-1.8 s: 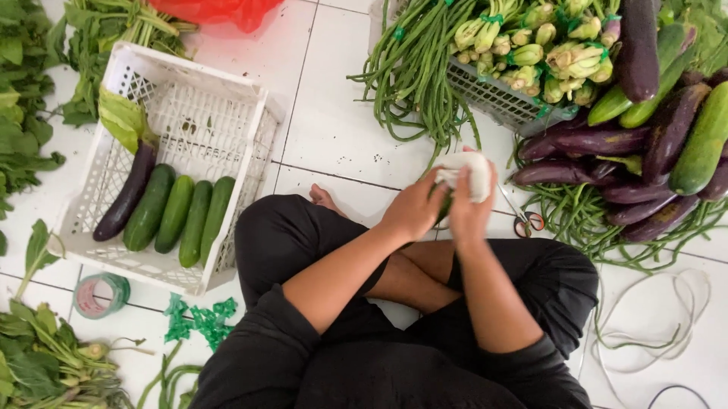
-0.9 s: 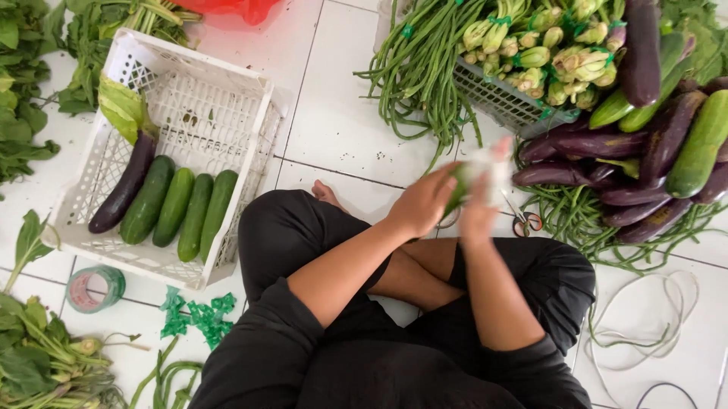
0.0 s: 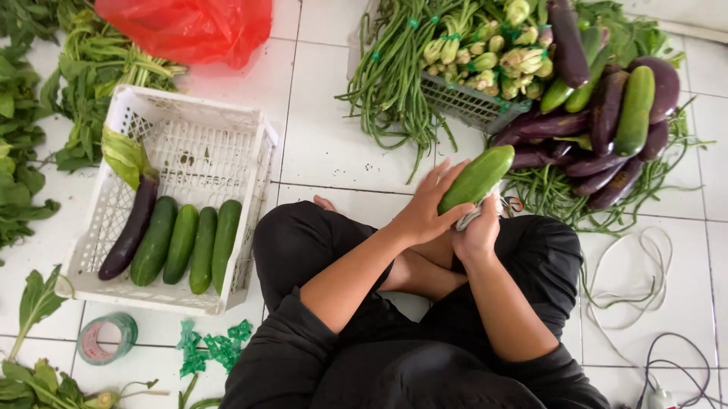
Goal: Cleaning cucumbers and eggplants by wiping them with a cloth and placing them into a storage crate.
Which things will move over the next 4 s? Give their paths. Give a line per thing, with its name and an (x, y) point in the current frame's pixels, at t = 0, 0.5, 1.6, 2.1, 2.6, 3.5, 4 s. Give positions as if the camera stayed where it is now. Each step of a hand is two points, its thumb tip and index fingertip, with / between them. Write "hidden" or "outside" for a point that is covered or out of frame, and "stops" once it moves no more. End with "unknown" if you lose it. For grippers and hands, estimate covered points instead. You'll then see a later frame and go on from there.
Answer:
large green cucumber: (475, 181) (451, 203) (476, 331) (487, 291) (491, 159) (473, 147) (455, 152)
white wiping cloth: (471, 216) (459, 235) (511, 319) (531, 267) (539, 78) (510, 104) (472, 113)
left hand: (472, 206)/(468, 158) (453, 253)/(448, 176) (462, 362)/(474, 303) (471, 330)/(486, 261) (512, 175)/(490, 125) (468, 175)/(468, 130) (454, 146)/(454, 124)
right hand: (500, 190)/(478, 181) (457, 230)/(485, 198) (490, 339)/(496, 321) (527, 286)/(516, 251) (533, 69)/(514, 72) (526, 100)/(521, 98) (508, 109)/(506, 91)

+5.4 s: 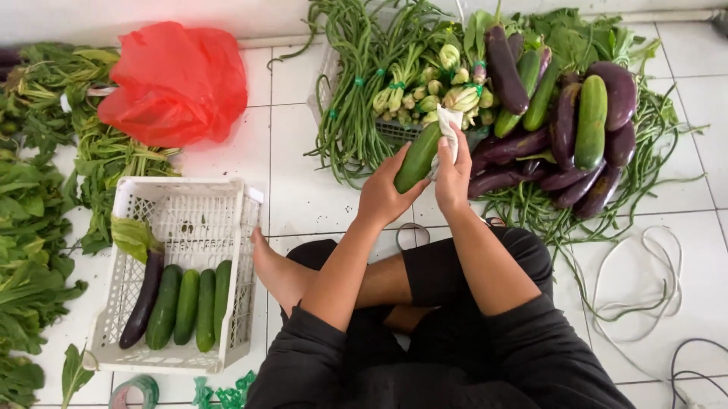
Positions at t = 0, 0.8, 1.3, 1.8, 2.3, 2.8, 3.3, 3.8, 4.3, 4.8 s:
large green cucumber: (420, 157) (397, 156) (397, 151) (425, 173) (428, 186) (422, 183) (418, 189) (433, 220) (469, 236) (452, 236)
white wiping cloth: (449, 130) (415, 119) (417, 124) (447, 138) (451, 146) (441, 147) (437, 156) (462, 187) (503, 185) (473, 170)
left hand: (426, 181)/(408, 143) (410, 179)/(394, 130) (408, 177)/(391, 135) (423, 202)/(412, 158) (424, 215)/(418, 172) (424, 209)/(413, 165) (421, 214)/(411, 172) (446, 253)/(420, 197) (472, 276)/(453, 210) (448, 254)/(434, 205)
right hand: (443, 140)/(446, 124) (418, 133)/(425, 104) (421, 133)/(417, 109) (477, 118)/(452, 131) (474, 139)/(466, 131) (462, 130)/(441, 151) (445, 139)/(436, 156) (473, 208)/(461, 169) (523, 196)/(517, 169) (499, 187)/(474, 167)

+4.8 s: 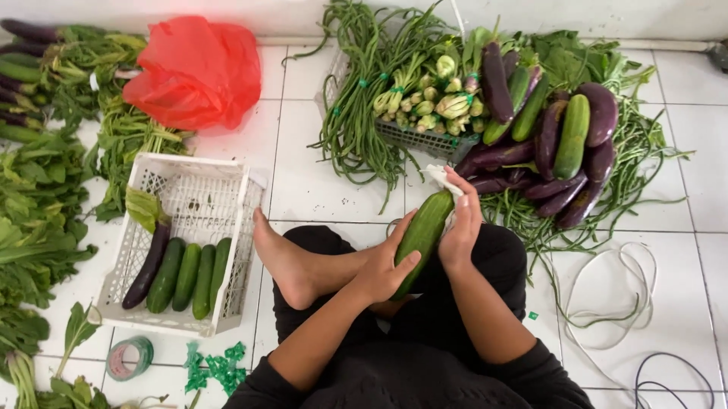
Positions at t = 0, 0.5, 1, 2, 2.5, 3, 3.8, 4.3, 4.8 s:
large green cucumber: (422, 237) (401, 235) (375, 217) (364, 234) (373, 235) (369, 248) (360, 224) (382, 238) (339, 203)
white wiping cloth: (445, 180) (413, 184) (434, 225) (382, 200) (382, 211) (374, 193) (364, 213) (391, 191) (345, 217)
left hand: (416, 253)/(410, 208) (403, 266)/(388, 223) (353, 226)/(349, 215) (362, 227)/(359, 206) (382, 242)/(381, 221) (381, 227)/(376, 206) (354, 213)/(360, 190) (378, 231)/(385, 208) (321, 201)/(347, 194)
right hand: (465, 197)/(447, 177) (418, 188)/(409, 173) (430, 197)/(429, 205) (381, 223)/(387, 198) (381, 214)/(374, 211) (379, 225)/(365, 210) (354, 251)/(354, 217) (401, 208)/(396, 184) (349, 247)/(336, 234)

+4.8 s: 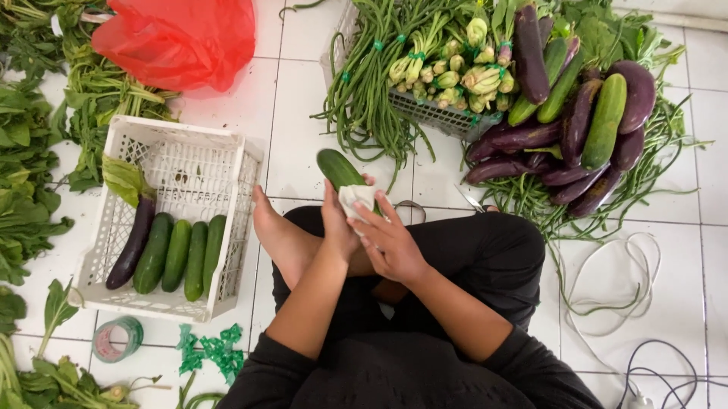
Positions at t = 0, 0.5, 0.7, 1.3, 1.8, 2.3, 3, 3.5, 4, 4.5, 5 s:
large green cucumber: (347, 182) (386, 206) (396, 207) (369, 181) (388, 216) (397, 226) (364, 185) (399, 209) (411, 219) (397, 209) (393, 218)
white wiping cloth: (358, 203) (388, 144) (403, 149) (357, 211) (382, 157) (396, 187) (379, 213) (387, 214) (440, 168) (457, 157) (411, 152)
left hand: (327, 179)/(356, 172) (371, 184)/(380, 162) (384, 190)/(394, 171) (347, 181)/(386, 190) (376, 190)/(394, 178) (382, 198)/(408, 214) (348, 174)/(381, 182) (386, 213)/(384, 180) (396, 209)/(403, 183) (380, 201)/(392, 173) (358, 197)/(389, 178)
right hand: (363, 236)/(348, 221) (391, 174)/(382, 150) (400, 146)/(390, 139) (353, 253)/(343, 238) (393, 161)/(380, 139) (399, 200)/(391, 198) (370, 263)/(354, 262) (384, 207)/(437, 147) (449, 175)/(450, 163) (445, 181)/(462, 165) (402, 181)/(397, 162)

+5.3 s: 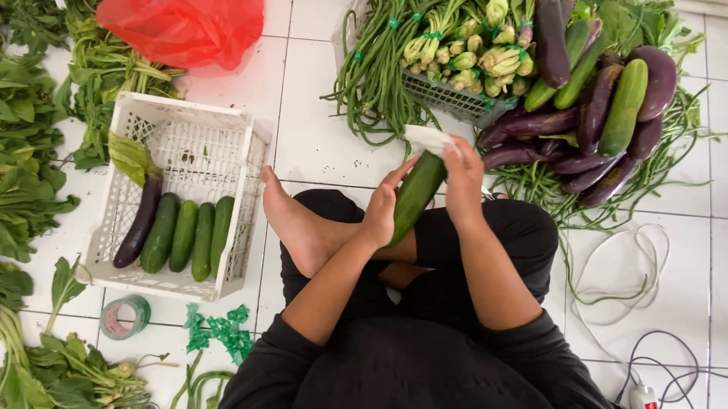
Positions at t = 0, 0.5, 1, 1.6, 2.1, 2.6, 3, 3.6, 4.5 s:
large green cucumber: (414, 195) (378, 146) (393, 229) (212, 196) (218, 226) (211, 227) (227, 229) (222, 224) (220, 235)
white wiping cloth: (430, 141) (386, 184) (384, 168) (368, 223) (361, 222) (352, 223) (356, 226) (369, 223) (537, 117)
long purple eggplant: (551, 39) (551, 39) (551, 39) hidden hidden hidden hidden hidden (565, 31)
left hand: (384, 182)/(416, 155) (329, 153)/(370, 135) (357, 179)/(390, 192) (206, 215)/(166, 190) (212, 241)/(188, 222) (207, 241)/(180, 224) (216, 240)/(203, 227) (229, 215)/(222, 201) (377, 182)/(377, 176)
right hand: (446, 147)/(437, 140) (386, 220)/(375, 203) (383, 210)/(368, 194) (388, 217)/(378, 209) (379, 212)/(366, 212) (368, 214)/(356, 217) (371, 217)/(359, 219) (380, 213)/(373, 223) (583, 61)/(550, 92)

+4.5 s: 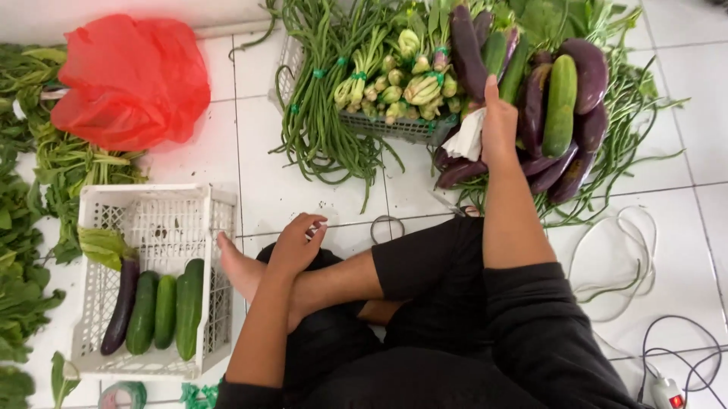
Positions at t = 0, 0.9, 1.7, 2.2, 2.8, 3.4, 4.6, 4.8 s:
white wiping cloth: (466, 136) (400, 212) (376, 178) (375, 168) (377, 156) (378, 165) (329, 178) (379, 138)
long purple eggplant: (468, 55) (295, 176) (356, 190) (355, 189) (359, 187) (362, 191) (324, 160) (360, 183)
left hand: (325, 229)/(326, 222) (287, 153)/(291, 159) (352, 184)/(350, 169) (347, 181)/(346, 163) (347, 175)/(351, 158) (360, 189)/(351, 162) (318, 160)/(304, 136) (362, 186)/(358, 148)
right hand: (492, 78)/(474, 110) (376, 216)/(370, 203) (376, 173)/(381, 155) (370, 175)/(378, 170) (368, 168)/(385, 148) (372, 174)/(386, 153) (334, 187)/(329, 177) (384, 150)/(382, 128)

